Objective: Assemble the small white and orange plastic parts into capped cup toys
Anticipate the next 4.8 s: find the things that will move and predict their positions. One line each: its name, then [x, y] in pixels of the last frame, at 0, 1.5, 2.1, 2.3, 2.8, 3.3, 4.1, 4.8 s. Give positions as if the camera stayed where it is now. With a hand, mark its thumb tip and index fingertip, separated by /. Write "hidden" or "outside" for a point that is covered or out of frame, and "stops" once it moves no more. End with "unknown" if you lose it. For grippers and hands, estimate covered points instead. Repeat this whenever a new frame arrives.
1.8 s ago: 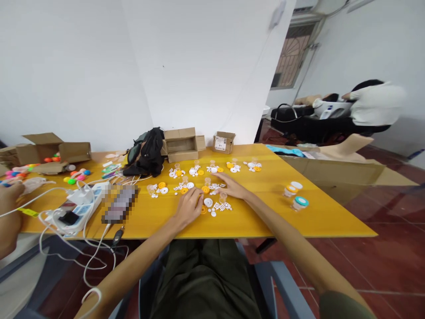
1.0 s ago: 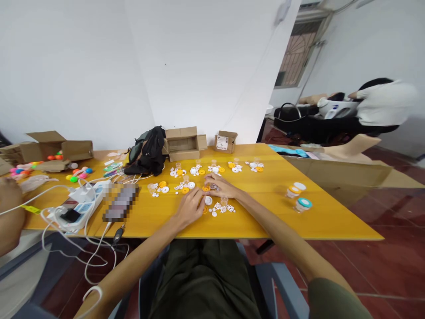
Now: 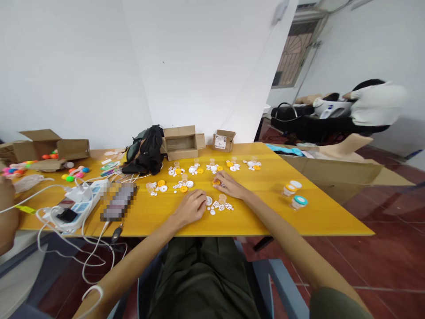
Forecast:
bunch of small white gears: [220, 207] [220, 207] [219, 205] [216, 201] [214, 186] stops
clear plastic toy cup: [222, 198] [222, 198] [222, 197] [217, 193] [214, 179] stops
orange plastic ring: [217, 183] [234, 179] stops
left hand: [204, 201]/[208, 205] [210, 214]/[215, 206] [215, 211]/[214, 207] [216, 203]/[215, 203] [214, 188]/[213, 187] [215, 191]/[213, 184] [204, 192]/[213, 186] [209, 187]/[212, 185]
right hand: [213, 186]/[213, 186] [232, 183]/[228, 187] [219, 207]/[213, 190] [216, 200]/[211, 188] [213, 186]/[208, 175] [217, 181]/[211, 173] [220, 187]/[213, 176] [215, 177]/[210, 170]

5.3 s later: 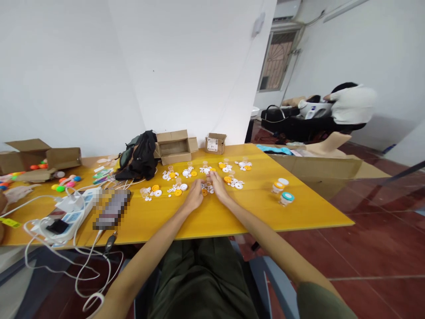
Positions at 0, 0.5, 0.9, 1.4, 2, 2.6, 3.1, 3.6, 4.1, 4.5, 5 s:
left hand: [198, 193]/[206, 185] [200, 189]/[205, 184] [205, 190]/[211, 184] [216, 198]/[220, 192] [215, 197]/[218, 194] [215, 197]/[219, 195] [215, 196]/[219, 194] [212, 194]/[218, 191] [208, 193]/[214, 191] [204, 195]/[213, 186] [205, 194]/[211, 183]
right hand: [209, 172]/[204, 175] [208, 170]/[203, 175] [221, 188]/[216, 185] [233, 186]/[235, 176] [221, 178]/[225, 171] [222, 181]/[223, 174] [226, 174]/[225, 171] [223, 179]/[224, 170] [223, 180]/[225, 170] [223, 172]/[227, 168] [233, 167]/[231, 169]

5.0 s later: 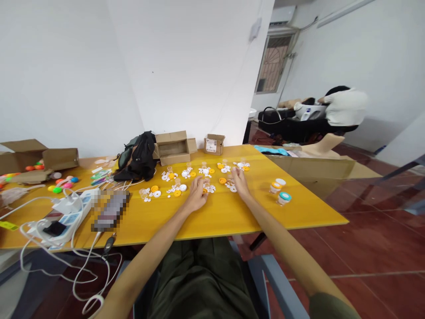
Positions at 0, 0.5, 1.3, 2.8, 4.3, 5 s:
clear plastic toy cup: [273, 189] [273, 189] hidden [206, 204] [207, 201] [207, 200]
white round cap: [276, 184] [276, 184] hidden [212, 204] [210, 205] [208, 206]
orange ring with white gears: [275, 187] [275, 187] hidden [211, 204] [209, 203] [207, 204]
left hand: [204, 195]/[209, 184] [205, 193]/[211, 187] [207, 194]/[215, 190] [211, 203]/[209, 203] [212, 205]/[211, 201] [211, 203]/[201, 205]
right hand: [231, 167]/[229, 169] [244, 180]/[246, 176] [259, 179]/[265, 180] [206, 209]/[210, 203] [204, 209]/[210, 200] [203, 210]/[206, 197]

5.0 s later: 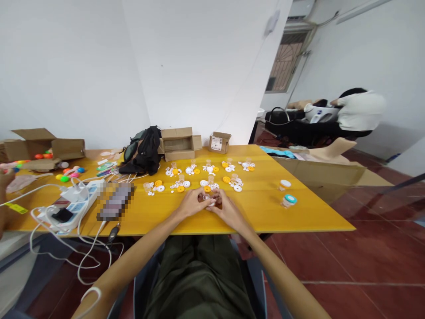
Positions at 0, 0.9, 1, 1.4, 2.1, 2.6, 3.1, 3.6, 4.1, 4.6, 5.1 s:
clear plastic toy cup: [209, 198] [208, 196] [208, 197] [207, 196] [207, 196] [202, 190] [213, 191] [252, 180] stops
left hand: [213, 200]/[204, 202] [211, 197]/[206, 199] [211, 197]/[206, 199] [210, 197]/[205, 199] [211, 197]/[206, 199] [208, 191]/[207, 193] [211, 199]/[213, 191] [213, 204]/[214, 205] [213, 204]/[217, 202] [212, 204]/[211, 204] [213, 204]/[212, 204]
right hand: [206, 207]/[209, 194] [205, 206]/[206, 199] [206, 205]/[207, 200] [206, 205]/[205, 199] [205, 207]/[204, 201] [204, 206]/[205, 196] [216, 196]/[216, 192] [250, 179]/[254, 177] [250, 179]/[252, 175] [240, 191]/[241, 186] [236, 188]/[235, 188]

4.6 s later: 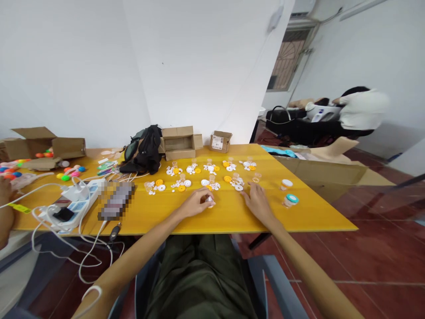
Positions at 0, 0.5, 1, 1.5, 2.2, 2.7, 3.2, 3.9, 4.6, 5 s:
left hand: [213, 203]/[213, 203] [214, 203]/[213, 203] [215, 204]/[214, 203] [216, 202]/[213, 203] [214, 199]/[214, 199] [213, 201]/[216, 204] [212, 199]/[214, 206] [210, 193]/[213, 193] [213, 196]/[212, 192] [213, 196]/[213, 192]
right hand: [241, 191]/[242, 185] [237, 188]/[236, 188] [237, 189]/[233, 190] [229, 193]/[226, 189] [210, 203]/[206, 198] [211, 201]/[204, 199] [212, 200]/[205, 200] [208, 206]/[207, 202] [212, 192]/[212, 195] [212, 192]/[209, 195]

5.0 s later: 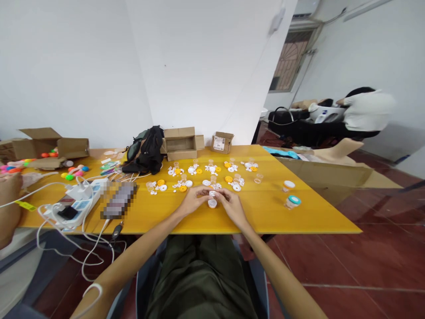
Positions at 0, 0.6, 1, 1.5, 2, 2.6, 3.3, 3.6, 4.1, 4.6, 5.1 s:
orange ring with white gears: [212, 194] [212, 193] [213, 193] [213, 192] [212, 191] [213, 192] [213, 191] [213, 191] [216, 189] [243, 191] [258, 187]
left hand: [214, 197]/[214, 192] [214, 196]/[215, 191] [215, 196]/[216, 191] [216, 196]/[216, 191] [214, 192]/[211, 188] [216, 192]/[214, 193] [217, 195]/[214, 196] [217, 195]/[214, 196] [217, 190]/[215, 194] [240, 195]/[241, 199] [252, 193]/[255, 194]
right hand: [213, 192]/[210, 196] [213, 191]/[211, 199] [214, 191]/[214, 201] [216, 189]/[216, 201] [217, 189]/[217, 202] [215, 190]/[217, 204] [215, 190]/[217, 202] [217, 189]/[217, 202] [219, 187]/[218, 192] [239, 188]/[244, 191] [260, 188]/[256, 187]

